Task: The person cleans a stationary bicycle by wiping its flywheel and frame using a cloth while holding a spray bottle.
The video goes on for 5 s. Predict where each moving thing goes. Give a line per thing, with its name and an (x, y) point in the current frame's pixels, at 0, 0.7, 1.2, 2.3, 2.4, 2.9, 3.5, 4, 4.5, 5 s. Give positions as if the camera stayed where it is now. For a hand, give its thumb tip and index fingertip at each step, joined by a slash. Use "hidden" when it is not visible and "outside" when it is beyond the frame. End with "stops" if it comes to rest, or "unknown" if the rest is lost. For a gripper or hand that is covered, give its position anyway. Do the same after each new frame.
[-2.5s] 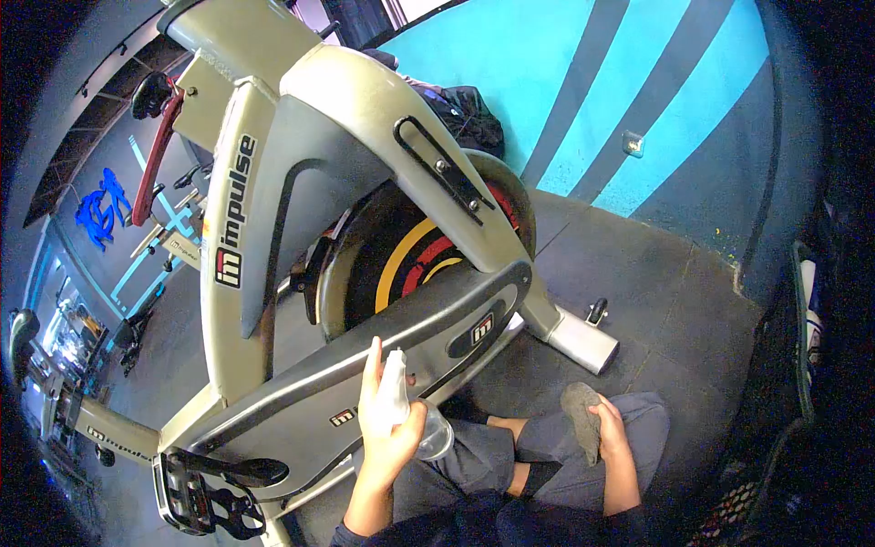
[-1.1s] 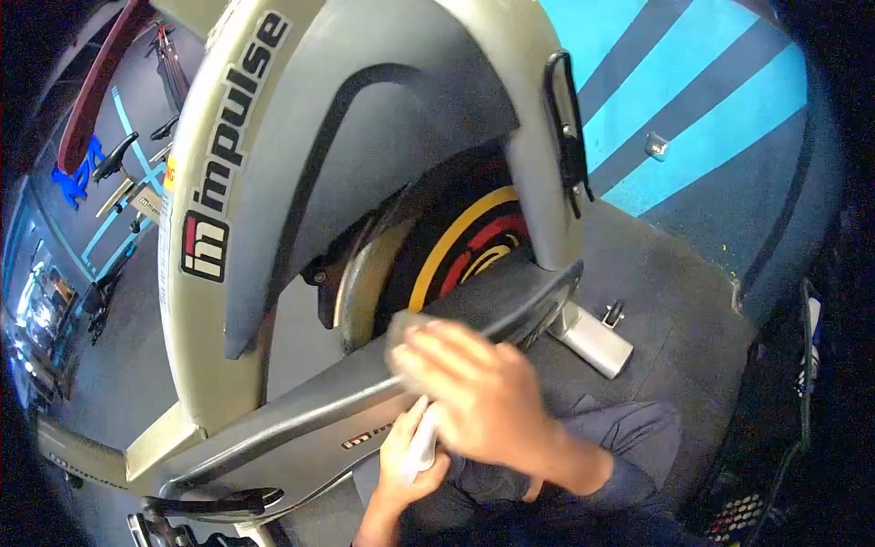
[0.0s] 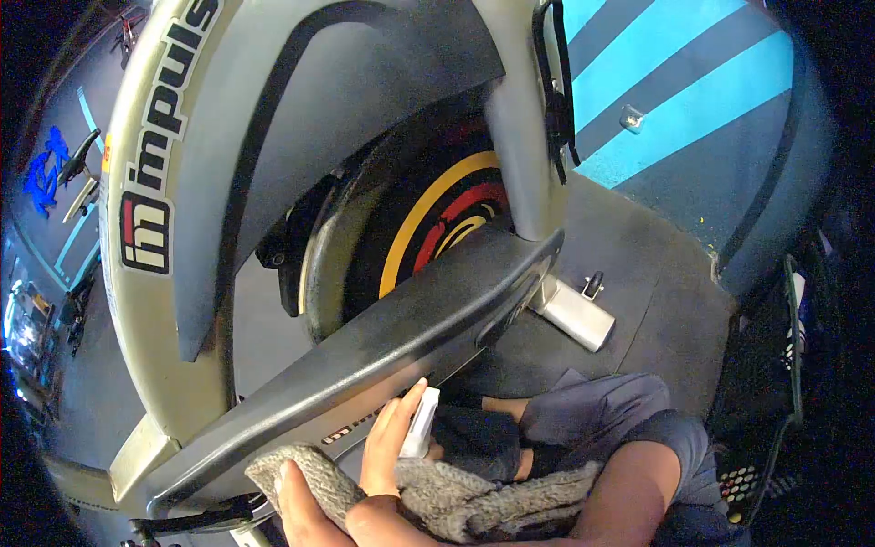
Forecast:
clear spray bottle with white trigger: (421, 427) (415, 434) (416, 441) (430, 431) (427, 430) (422, 434) (431, 433) (432, 430) stops
gray cleaning cloth: (431, 495) (419, 523) (506, 248) (441, 231) (442, 229) (458, 253) (465, 204) (443, 232) (434, 239) (437, 233)
left hand: (427, 447)/(419, 383) (425, 450)/(418, 385) (429, 454)/(417, 391) (440, 447)/(435, 381) (438, 448)/(432, 382) (433, 450)/(426, 385) (440, 451)/(434, 387) (440, 447)/(435, 384) (448, 449)/(445, 385) (446, 448)/(443, 384)
right hand: (316, 541)/(293, 501) (305, 532)/(268, 494) (502, 239)/(486, 189) (452, 229)/(461, 221) (455, 228)/(463, 218) (449, 223)/(450, 216) (476, 230)/(482, 202) (447, 223)/(459, 222) (446, 235)/(459, 230) (442, 222)/(452, 221)

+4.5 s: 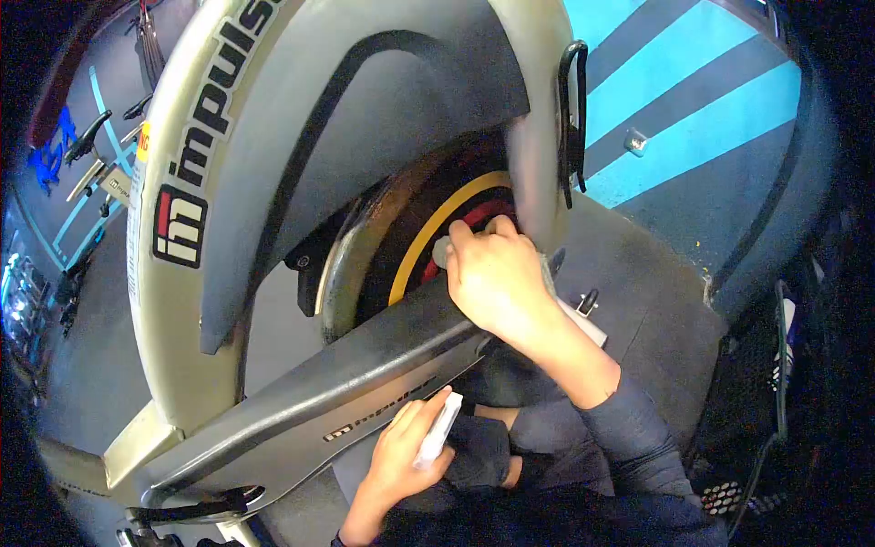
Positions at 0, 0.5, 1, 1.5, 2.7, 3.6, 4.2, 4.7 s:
clear spray bottle with white trigger: (439, 432) (438, 432) (432, 435) (431, 438) (426, 447) (433, 447) (422, 445) (436, 447)
gray cleaning cloth: (444, 252) (448, 246) (495, 222) (550, 270) (468, 201) (478, 267) (440, 251) (437, 257)
left hand: (446, 450)/(447, 389) (443, 449)/(445, 388) (442, 454)/(439, 391) (441, 457)/(437, 392) (436, 462)/(434, 405) (441, 464)/(441, 405) (431, 460)/(430, 402) (444, 462)/(447, 406)
right hand: (456, 248)/(469, 245) (454, 235)/(462, 235) (507, 225)/(506, 194) (462, 240)/(468, 235) (471, 222)/(480, 210) (449, 230)/(455, 227) (438, 244)/(464, 235) (438, 250)/(460, 243)

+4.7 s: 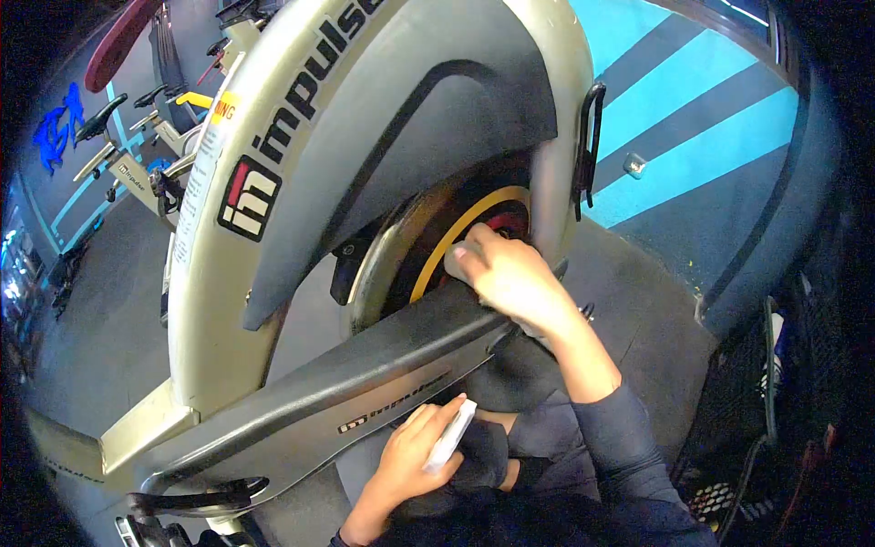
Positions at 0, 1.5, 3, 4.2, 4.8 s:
clear spray bottle with white trigger: (450, 438) (449, 426) (458, 410) (446, 425) (437, 428)
gray cleaning cloth: (458, 260) (594, 364) (460, 220) (478, 217) (485, 204)
left hand: (456, 454)/(463, 397) (455, 441)/(461, 387) (465, 412)/(446, 350) (455, 429)/(452, 374) (448, 430)/(444, 377)
right hand: (461, 252)/(478, 249) (622, 345)/(605, 328) (473, 235)/(467, 206) (476, 249)/(486, 187) (479, 230)/(499, 182)

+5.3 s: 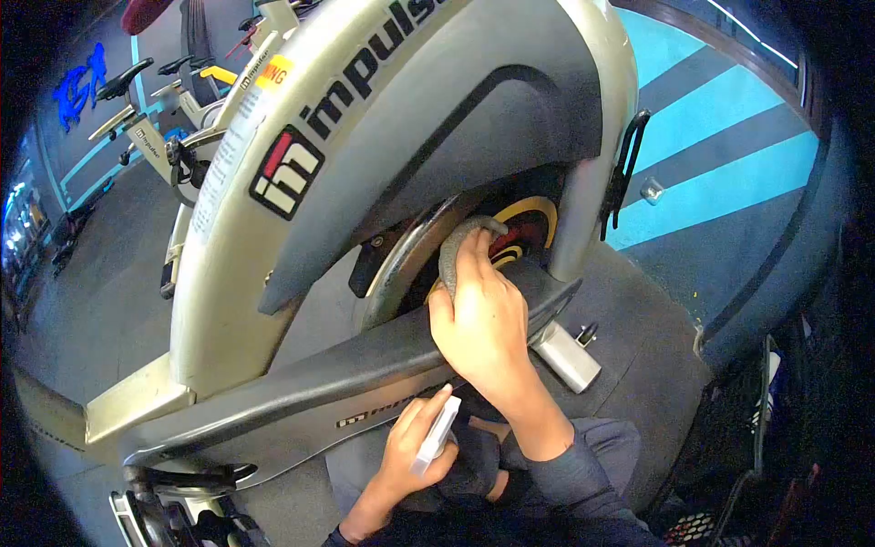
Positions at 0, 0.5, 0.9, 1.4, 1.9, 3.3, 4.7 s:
clear spray bottle with white trigger: (436, 436) (437, 430) (437, 432) (437, 429) (444, 433) (445, 442) (495, 451)
gray cleaning cloth: (458, 248) (516, 211) (463, 245) (493, 215) (459, 247) (508, 213) (602, 437)
left hand: (448, 441)/(446, 386) (446, 436)/(449, 380) (446, 437)/(448, 385) (448, 434)/(449, 381) (453, 437)/(457, 386) (453, 443)/(458, 394) (504, 448)/(503, 378)
right hand: (445, 286)/(477, 228) (495, 231)/(534, 194) (448, 289)/(481, 231) (474, 252)/(513, 202) (441, 299)/(473, 235) (487, 246)/(525, 195) (622, 428)/(601, 413)

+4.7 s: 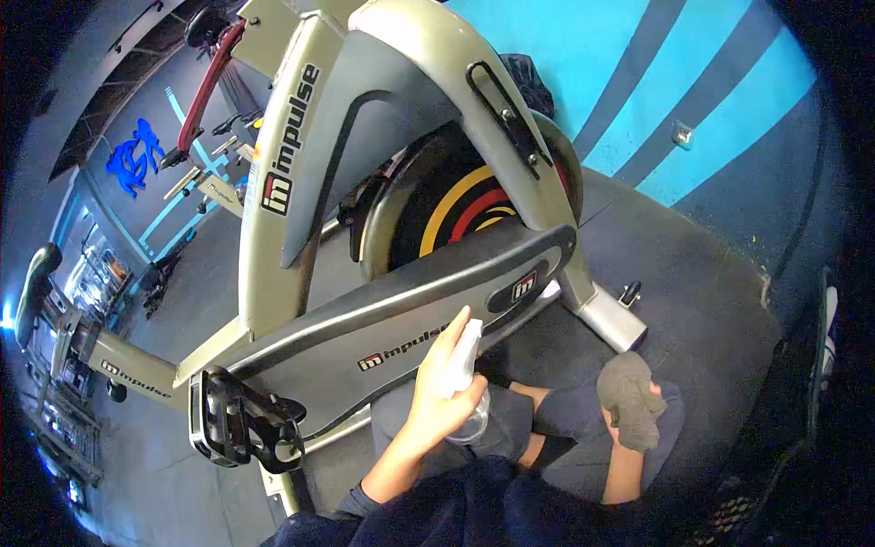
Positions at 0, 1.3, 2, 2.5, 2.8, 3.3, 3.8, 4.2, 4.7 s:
clear spray bottle with white trigger: (463, 380) (442, 368) (433, 362) (446, 359) (448, 360) (447, 359) (429, 388) (442, 360) (438, 367)
gray cleaning cloth: (630, 397) (538, 270) (471, 237) (487, 232) (458, 242) (478, 225) (393, 272) (471, 204) (436, 228)
left hand: (475, 380)/(465, 313) (449, 385)/(446, 326) (437, 378)/(442, 317) (450, 379)/(456, 318) (452, 379)/(458, 326) (447, 379)/(458, 325) (450, 386)/(452, 343) (444, 379)/(453, 326) (445, 382)/(449, 330)
right hand: (652, 386)/(629, 370) (530, 283)/(542, 228) (468, 254)/(471, 234) (487, 235)/(492, 226) (455, 268)/(460, 246) (483, 239)/(487, 229) (402, 308)/(390, 277) (459, 220)/(483, 194) (429, 253)/(445, 216)

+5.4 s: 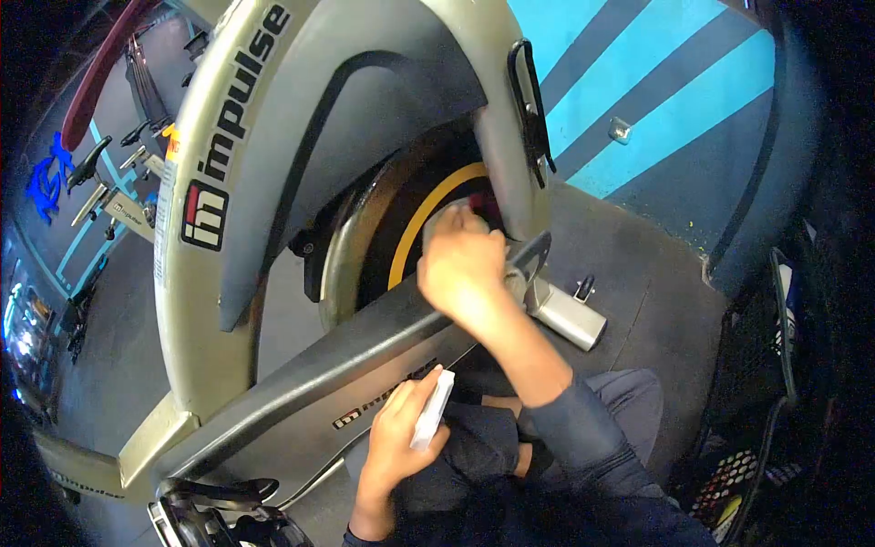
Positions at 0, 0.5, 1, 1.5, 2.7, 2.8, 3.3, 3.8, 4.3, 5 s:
gray cleaning cloth: (447, 220) (438, 219) (442, 226) (474, 209) (504, 302) (496, 311) (473, 208) (504, 296) (462, 211) (477, 204)
right hand: (431, 253)/(456, 208) (422, 252)/(455, 204) (420, 261)/(445, 217) (436, 234)/(459, 240) (402, 281)/(426, 232) (390, 290)/(414, 239) (440, 246)/(467, 229) (406, 276)/(427, 223) (445, 232)/(470, 191) (448, 238)/(471, 210)

